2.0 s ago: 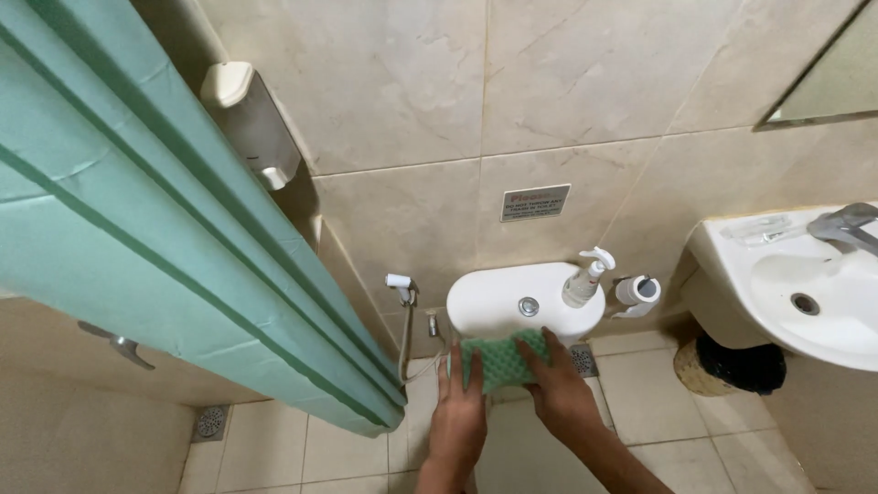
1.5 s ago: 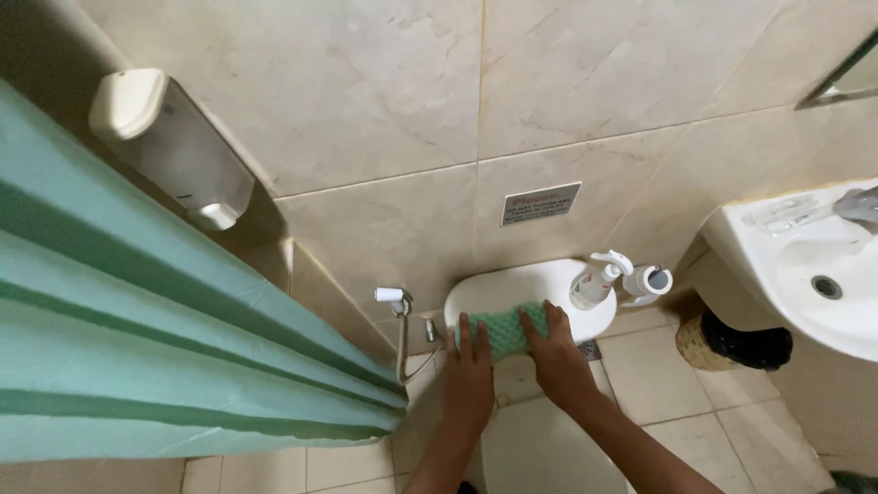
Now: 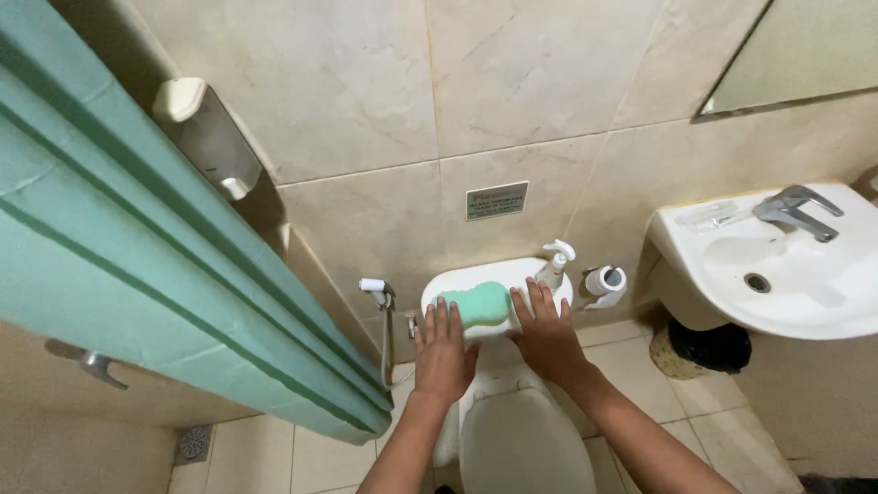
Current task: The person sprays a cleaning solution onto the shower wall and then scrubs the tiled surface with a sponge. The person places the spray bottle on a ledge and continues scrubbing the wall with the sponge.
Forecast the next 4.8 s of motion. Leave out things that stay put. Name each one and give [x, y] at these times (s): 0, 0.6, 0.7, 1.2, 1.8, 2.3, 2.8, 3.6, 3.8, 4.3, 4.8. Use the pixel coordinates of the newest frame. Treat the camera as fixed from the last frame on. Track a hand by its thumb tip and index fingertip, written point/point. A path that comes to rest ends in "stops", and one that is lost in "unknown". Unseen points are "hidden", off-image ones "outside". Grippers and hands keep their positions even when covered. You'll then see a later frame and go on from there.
clear spray bottle with white trigger: [553, 269] [553, 269] [553, 269] [553, 269] [553, 269] [605, 291] [610, 298] [625, 318] [596, 320] [496, 337] [298, 436]
left hand: [478, 347]/[450, 303] [511, 399]/[479, 352] [516, 403]/[485, 356] [546, 383]/[517, 337] [615, 323]/[590, 281] [629, 300]/[601, 270] [624, 310]/[605, 278] [669, 364]/[648, 312] [652, 379]/[623, 319] [562, 463]/[522, 393] outside
right hand: [508, 340]/[515, 289] [555, 383]/[562, 331] [558, 386]/[566, 334] [586, 366]/[599, 319] [618, 307]/[644, 269] [619, 271]/[635, 251] [632, 275]/[631, 266] [676, 300]/[649, 267] [651, 305]/[618, 272] [543, 374]/[496, 323] outside

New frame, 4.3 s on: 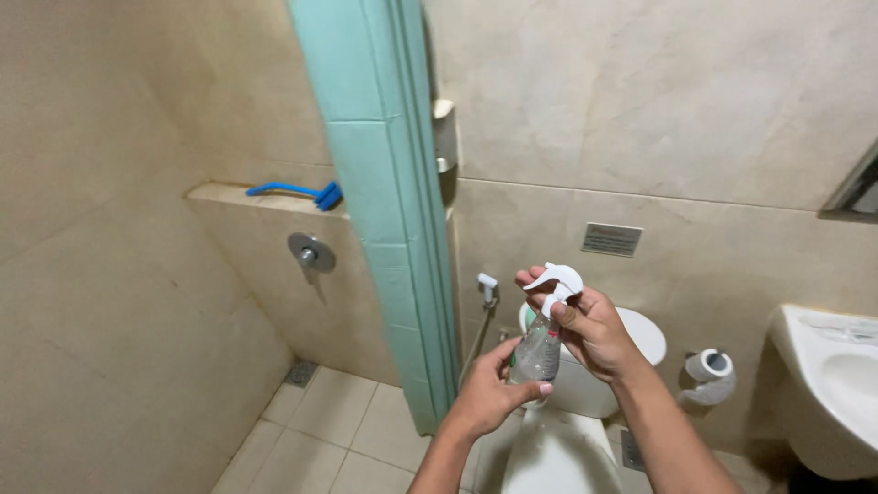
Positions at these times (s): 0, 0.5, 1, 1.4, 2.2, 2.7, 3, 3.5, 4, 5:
clear spray bottle with white trigger: [543, 335] [285, 355] [61, 387] outside [44, 224] [63, 157] [55, 129] [41, 112] [66, 115] [113, 130]
left hand: [549, 390]/[540, 340] [335, 387]/[339, 347] [145, 408]/[167, 368] [30, 443]/[63, 399] [106, 262]/[117, 246] [125, 203]/[125, 182] [128, 188]/[139, 170] [122, 178]/[143, 159] [157, 184]/[169, 166] [198, 205]/[221, 191]
right hand: [554, 302]/[536, 271] [316, 304]/[310, 276] [96, 323]/[100, 296] outside [63, 197]/[60, 188] [96, 148]/[101, 137] [107, 127]/[114, 116] [115, 127]/[129, 115] [119, 130]/[130, 105] [177, 153]/[193, 133]

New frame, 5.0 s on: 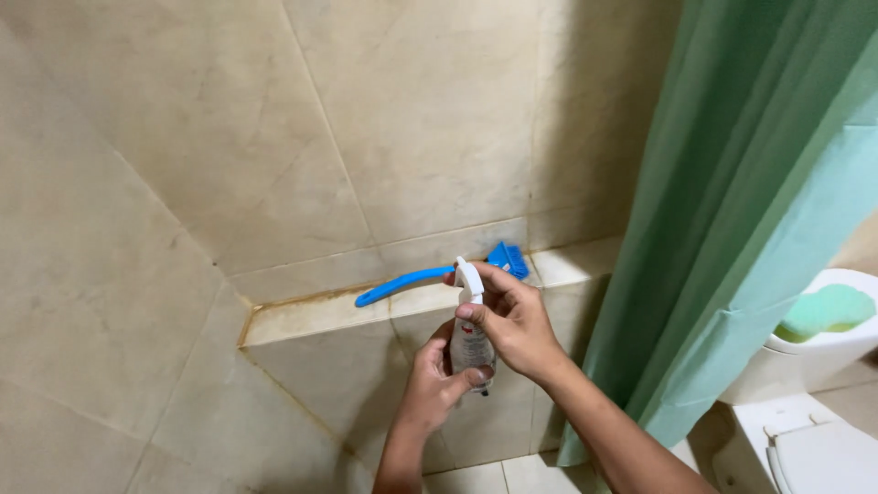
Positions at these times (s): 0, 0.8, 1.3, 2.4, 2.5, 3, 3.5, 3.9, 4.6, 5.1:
clear spray bottle with white trigger: [472, 329] [560, 321] [603, 320] [505, 344] [481, 354] [364, 412] [331, 427] [328, 436] outside outside
left hand: [486, 371]/[474, 333] [565, 370]/[561, 324] [605, 370]/[604, 324] [526, 383]/[501, 332] [505, 394]/[480, 339] [392, 450]/[369, 394] [367, 457]/[337, 410] [369, 461]/[328, 425] outside outside
right hand: [462, 310]/[458, 268] [554, 295]/[559, 253] [599, 293]/[610, 248] [498, 323]/[478, 287] [474, 334]/[454, 291] [347, 399]/[322, 350] [309, 414]/[281, 379] [309, 427]/[276, 398] outside outside

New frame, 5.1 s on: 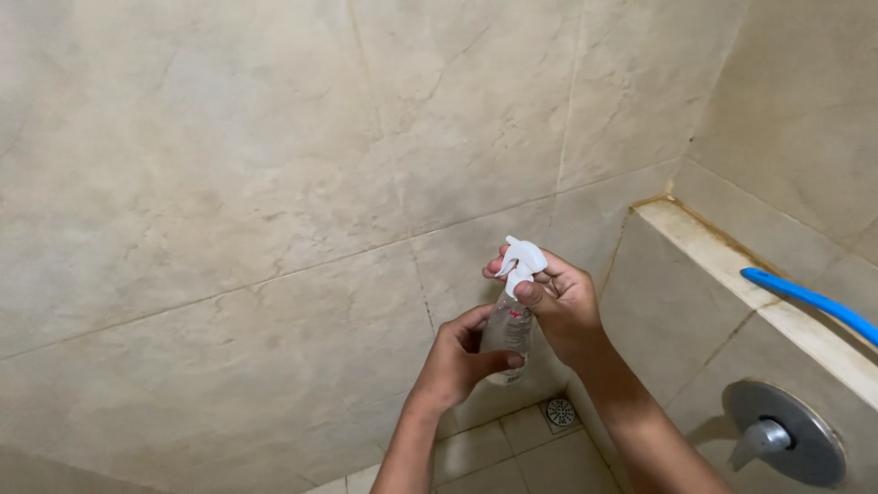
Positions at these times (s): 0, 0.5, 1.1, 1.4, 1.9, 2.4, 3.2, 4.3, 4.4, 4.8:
clear spray bottle with white trigger: [512, 313] [488, 328] [528, 329] [587, 342] [654, 359] [639, 357] [496, 343] [350, 367] [343, 372] [301, 392]
left hand: [521, 362]/[516, 309] [501, 378]/[495, 326] [531, 383]/[535, 340] [579, 395]/[588, 356] [639, 411]/[656, 372] [624, 408]/[637, 370] [497, 389]/[503, 354] [371, 413]/[369, 372] [366, 418]/[364, 378] [319, 440]/[322, 388]
right hand: [518, 284]/[505, 249] [484, 297]/[470, 248] [536, 294]/[521, 249] [609, 310]/[587, 261] [680, 324]/[666, 274] [659, 329]/[635, 268] [510, 313]/[483, 281] [334, 342]/[309, 299] [321, 352]/[296, 302] [278, 372]/[257, 324]

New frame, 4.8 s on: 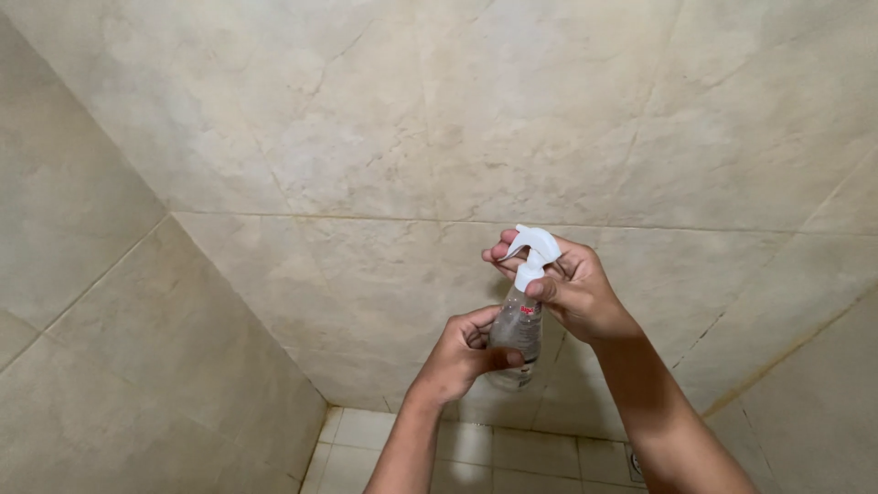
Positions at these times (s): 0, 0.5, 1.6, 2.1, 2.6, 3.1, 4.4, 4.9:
clear spray bottle with white trigger: [523, 310] [472, 318] [414, 335] [424, 334] [459, 337] [532, 337] [704, 359] [815, 369]
left hand: [521, 357]/[528, 317] [477, 364]/[483, 323] [414, 369]/[439, 343] [423, 369]/[445, 342] [451, 373]/[477, 343] [518, 380]/[545, 347] [676, 406]/[709, 384] [776, 415]/[817, 399]
right hand: [528, 282]/[508, 239] [474, 293]/[446, 237] [407, 287]/[374, 256] [428, 285]/[394, 265] [466, 293]/[435, 250] [547, 299]/[516, 251] [746, 319]/[709, 260] outside/[829, 265]

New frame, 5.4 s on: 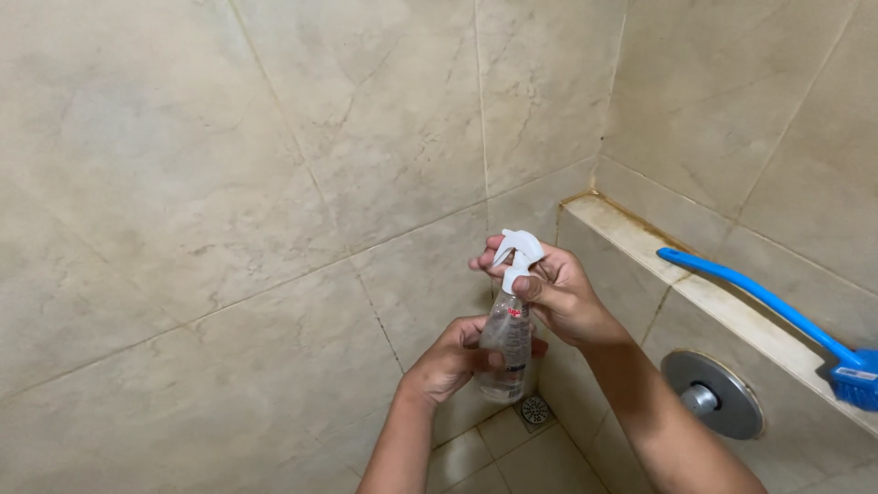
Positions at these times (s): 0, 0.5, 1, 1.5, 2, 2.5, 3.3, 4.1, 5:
clear spray bottle with white trigger: [510, 318] [562, 310] [609, 298] [666, 289] [709, 297] [763, 317] outside outside outside
left hand: [501, 362]/[531, 333] [553, 351]/[579, 324] [598, 331]/[620, 318] [642, 322]/[678, 320] [676, 316]/[718, 328] [722, 334]/[775, 354] [847, 433]/outside outside outside
right hand: [516, 279]/[491, 243] [573, 274]/[546, 231] [629, 266]/[604, 237] [690, 255]/[677, 211] [744, 267]/[741, 232] [810, 284]/[811, 243] outside outside outside

